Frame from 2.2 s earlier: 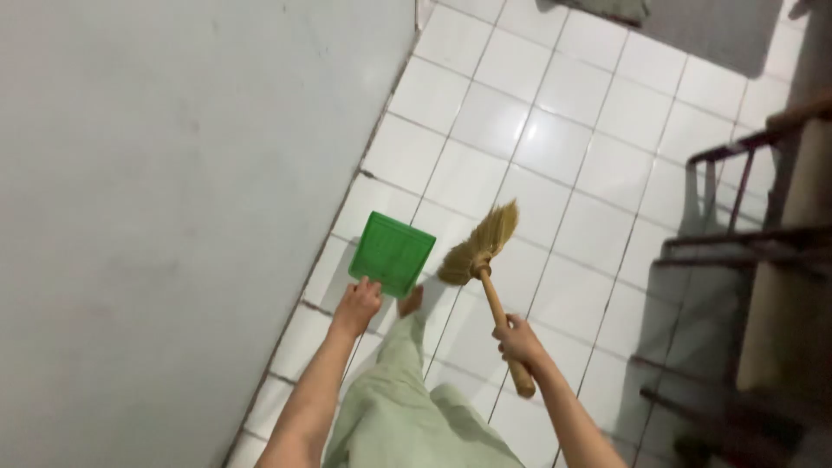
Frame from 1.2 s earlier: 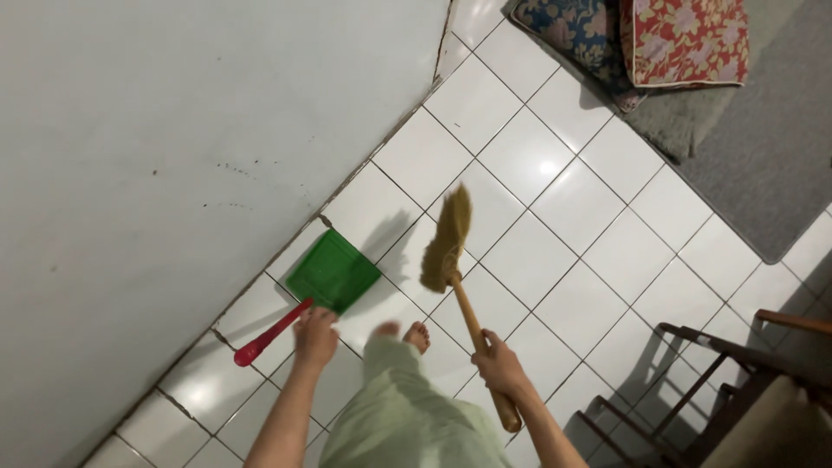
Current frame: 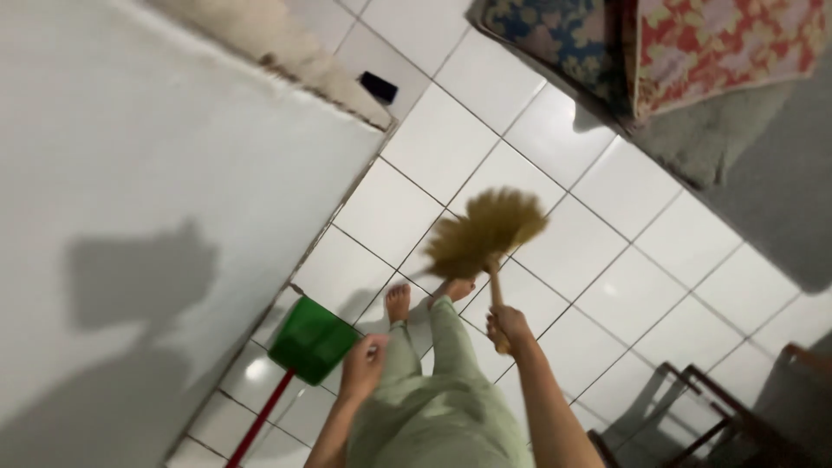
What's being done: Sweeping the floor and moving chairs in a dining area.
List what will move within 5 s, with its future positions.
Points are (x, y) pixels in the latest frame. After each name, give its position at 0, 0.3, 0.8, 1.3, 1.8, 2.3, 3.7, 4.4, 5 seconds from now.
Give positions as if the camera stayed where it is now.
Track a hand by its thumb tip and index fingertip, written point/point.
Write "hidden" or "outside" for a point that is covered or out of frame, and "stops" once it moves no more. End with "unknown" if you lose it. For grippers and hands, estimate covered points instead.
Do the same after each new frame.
straw broom with wooden handle: (491, 257) (493, 219) (513, 196) (576, 332) (606, 320) (546, 434) (671, 449) outside (688, 413)
left hand: (383, 345)/(385, 339) (405, 293)/(409, 288) (350, 196)/(358, 192) (439, 229)/(445, 229) (532, 284)/(530, 282) (565, 326)/(564, 328) (688, 422)/(681, 423) (700, 433)/(696, 436) (758, 437)/(750, 440)
right hand: (493, 306)/(491, 311) (495, 317)/(496, 300) (482, 233)/(479, 236) (513, 387)/(511, 379) (562, 322)/(559, 321) (505, 407)/(498, 411) (650, 430)/(644, 417) (546, 446)/(533, 439) (684, 382)/(686, 377)

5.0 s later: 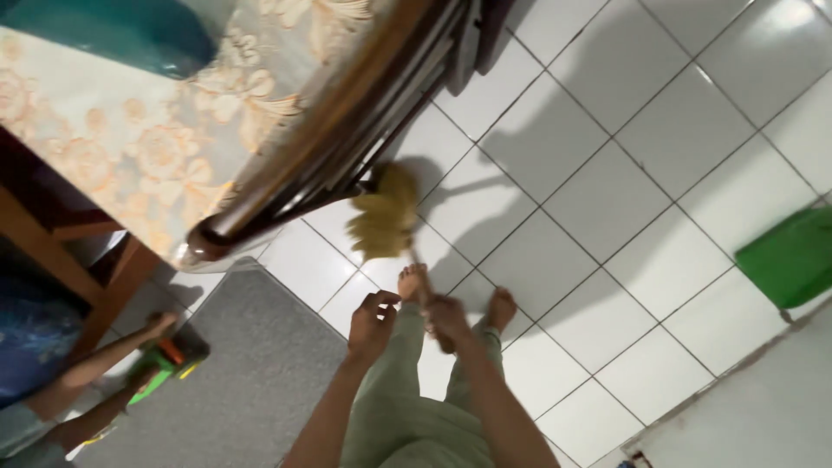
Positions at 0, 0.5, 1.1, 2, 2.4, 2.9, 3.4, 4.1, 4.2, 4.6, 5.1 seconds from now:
straw broom with wooden handle: (406, 239) (529, 253) (536, 329) (561, 401) (700, 364) outside (794, 395) (522, 306) (548, 287) (496, 295) (455, 262)
left hand: (392, 309)/(395, 300) (353, 311)/(359, 302) (414, 339)/(423, 332) (538, 353)/(538, 352) (589, 384)/(593, 379) outside (681, 440)/(688, 435) (522, 385)/(527, 376) (485, 375)/(490, 366) (398, 334)/(406, 328) (377, 310)/(384, 303)
right hand: (430, 306)/(424, 304) (517, 364)/(532, 341) (531, 375)/(532, 374) (529, 426)/(525, 429) (632, 417)/(627, 411) outside (736, 445)/(728, 438) (542, 371)/(544, 364) (550, 359)/(555, 343) (484, 421)/(496, 395) (449, 342)/(465, 328)

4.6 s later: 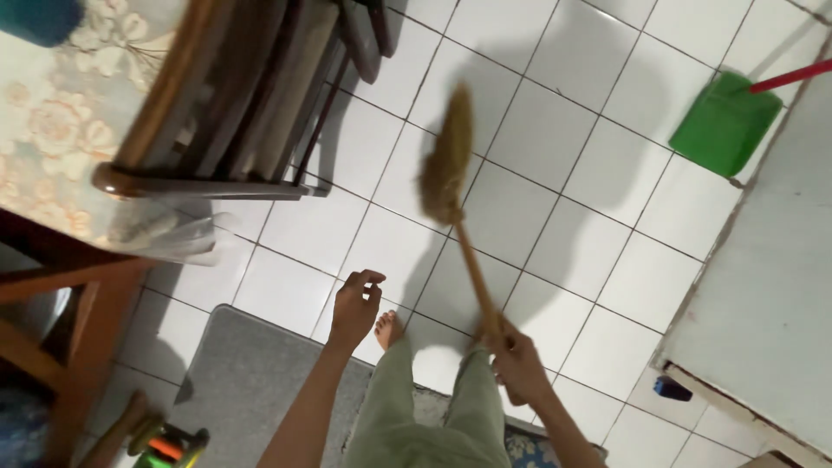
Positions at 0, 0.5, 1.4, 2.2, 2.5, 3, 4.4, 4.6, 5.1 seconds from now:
straw broom with wooden handle: (456, 218) (414, 214) (69, 206) (204, 232) (120, 231) (148, 234) (54, 162) (76, 178) (133, 186)
left hand: (376, 288)/(381, 279) (348, 272)/(352, 262) (73, 235)/(82, 225) (97, 232)/(95, 219) (103, 227)/(105, 220) (89, 236)/(91, 227) (31, 233)/(37, 229) (34, 235)/(37, 230) (61, 238)/(53, 226)
right hand: (487, 340)/(493, 316) (435, 291)/(445, 273) (133, 275)/(134, 250) (220, 300)/(227, 297) (140, 335)/(149, 321) (153, 328)/(158, 319) (66, 203)/(75, 203) (78, 235)/(96, 226) (165, 244)/(167, 239)

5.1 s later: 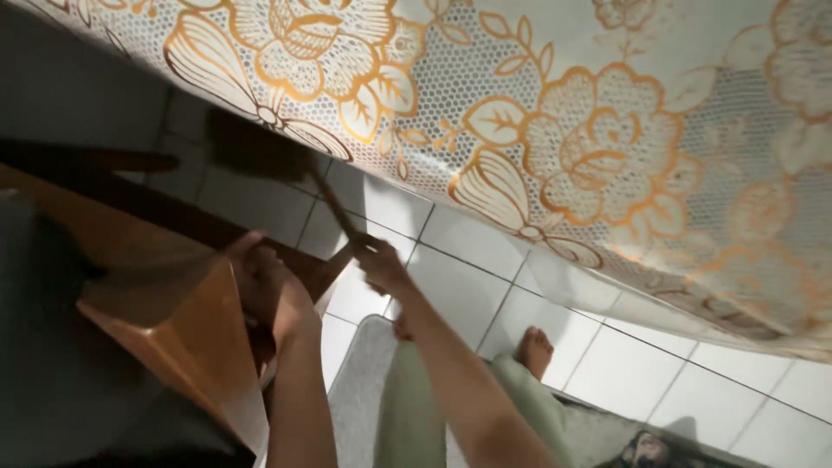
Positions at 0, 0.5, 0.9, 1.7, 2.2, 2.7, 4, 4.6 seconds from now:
straw broom with wooden handle: (312, 172) (454, 285) (430, 242) (514, 295) (746, 235) (671, 280) outside outside
left hand: (267, 252)/(256, 236) (363, 299)/(368, 285) (375, 304)/(382, 289) (498, 329)/(503, 323) (597, 337)/(606, 328) (678, 313)/(682, 303) outside outside
right hand: (354, 249)/(351, 242) (494, 439)/(486, 409) (451, 333)/(443, 318) (554, 393)/(554, 381) (742, 378)/(765, 348) (741, 382)/(728, 360) outside outside

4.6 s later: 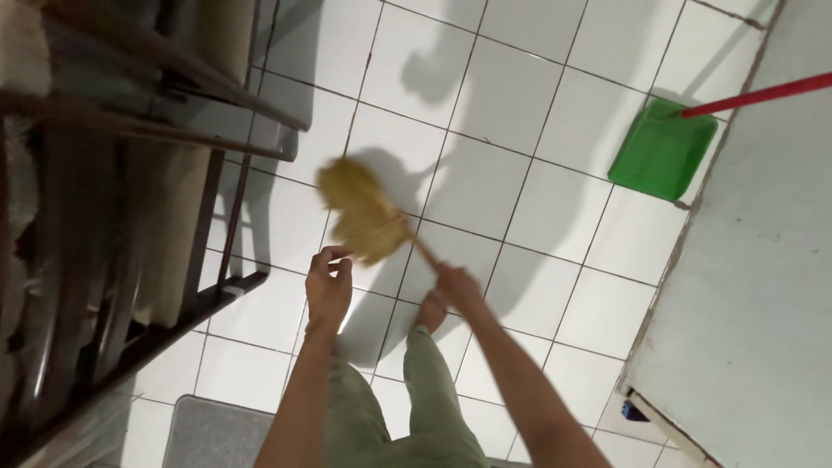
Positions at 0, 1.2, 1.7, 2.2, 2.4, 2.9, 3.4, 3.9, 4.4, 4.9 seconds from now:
straw broom with wooden handle: (403, 227) (505, 191) (523, 385) (464, 254) (492, 215) (622, 399) (627, 281) (524, 231) (419, 177) (469, 77)
left hand: (345, 261)/(350, 251) (402, 269)/(409, 263) (433, 303)/(438, 302) (429, 307)/(432, 307) (421, 299)/(428, 297) (555, 342)/(561, 340) (595, 345)/(600, 341) (521, 288)/(525, 282) (387, 206)/(393, 200) (396, 156)/(401, 150)
right hand: (441, 281)/(442, 272) (528, 286)/(538, 262) outside (446, 322)/(439, 325) (466, 286)/(463, 288) outside (623, 341)/(619, 349) (575, 351)/(562, 335) (469, 232)/(464, 214) (521, 197)/(531, 178)

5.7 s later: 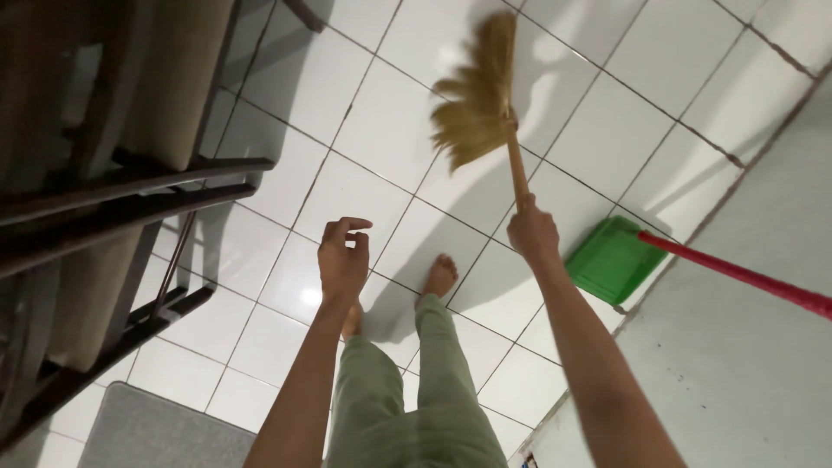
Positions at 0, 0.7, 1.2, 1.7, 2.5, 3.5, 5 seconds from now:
straw broom with wooden handle: (510, 125) (532, 208) (622, 162) (556, 309) (513, 138) outside (764, 266)
left hand: (358, 236)/(367, 228) (448, 223)/(456, 217) (520, 223)/(527, 221) (566, 221)/(571, 221) (487, 108)/(494, 106) (472, 67)/(479, 57) (827, 340)/outside
right hand: (518, 213)/(527, 201) (573, 266)/(568, 243) (597, 300)/(621, 282) (526, 397)/(533, 393) (497, 292)/(507, 287) (636, 97)/(635, 98) (709, 409)/(696, 397)

